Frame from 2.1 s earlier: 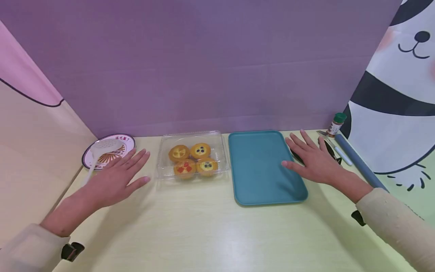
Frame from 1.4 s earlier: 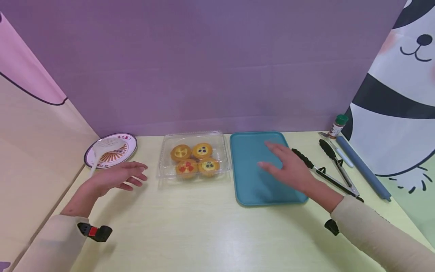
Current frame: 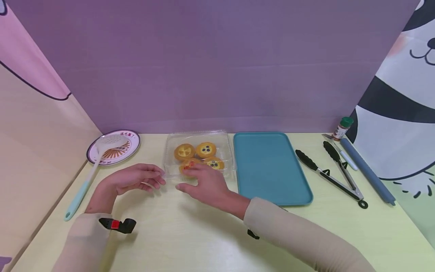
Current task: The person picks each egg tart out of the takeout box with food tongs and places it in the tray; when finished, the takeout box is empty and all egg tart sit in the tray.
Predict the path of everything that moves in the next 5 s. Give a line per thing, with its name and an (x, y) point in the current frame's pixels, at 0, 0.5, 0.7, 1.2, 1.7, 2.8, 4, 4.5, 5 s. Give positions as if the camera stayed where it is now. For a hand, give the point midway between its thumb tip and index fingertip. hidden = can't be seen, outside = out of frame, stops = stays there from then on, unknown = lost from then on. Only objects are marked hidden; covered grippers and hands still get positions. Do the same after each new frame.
right hand: (174, 178) (167, 180) (167, 180) (167, 177) (167, 175) (168, 172) (168, 166) (167, 165) (166, 156)

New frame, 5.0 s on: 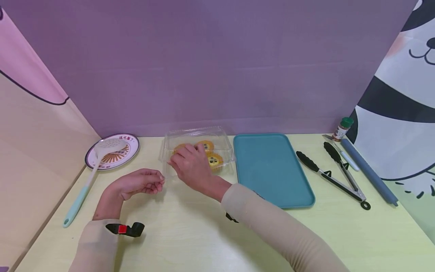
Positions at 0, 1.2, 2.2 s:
clear plastic hinged takeout box: (198, 151) (200, 147) (202, 139)
right hand: (166, 159) (163, 126) (166, 112)

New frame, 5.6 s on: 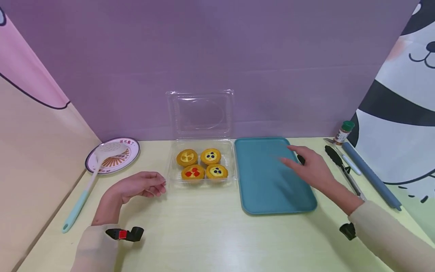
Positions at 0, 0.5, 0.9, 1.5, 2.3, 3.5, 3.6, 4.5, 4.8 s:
black-tipped metal food tongs: (343, 175) (343, 175) (343, 175) (339, 177) (339, 178) (339, 175) (340, 174) (328, 154) (320, 151)
right hand: (277, 152) (326, 163) (330, 166) (326, 172) (327, 173) (327, 169) (328, 167) (318, 148) (311, 145)

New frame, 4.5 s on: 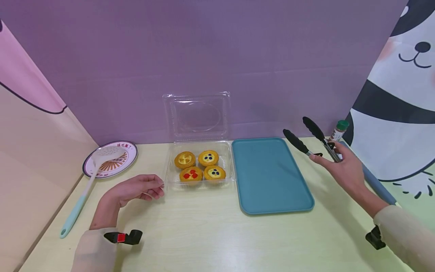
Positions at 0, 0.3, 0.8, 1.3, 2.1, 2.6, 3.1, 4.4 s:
black-tipped metal food tongs: (324, 153) (315, 150) (302, 148) (284, 147) (243, 153) (229, 156) (221, 159) (212, 161)
right hand: (314, 148) (307, 144) (290, 144) (273, 145) (235, 151) (219, 153) (209, 155) (198, 158)

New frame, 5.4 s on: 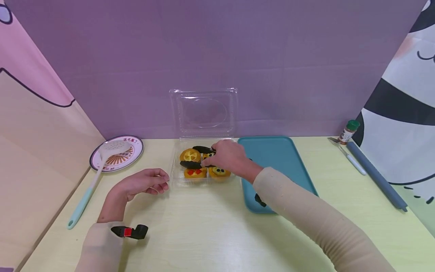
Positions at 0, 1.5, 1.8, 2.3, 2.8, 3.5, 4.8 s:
black-tipped metal food tongs: (217, 159) (218, 156) (220, 154) (229, 151) (243, 146) (273, 144) (285, 149)
egg tart with yellow fruit pieces: (190, 157) (189, 153) (191, 152) (200, 147) (213, 141) (242, 137) (256, 141)
right hand: (201, 156) (203, 152) (206, 150) (216, 147) (231, 143) (261, 141) (273, 144)

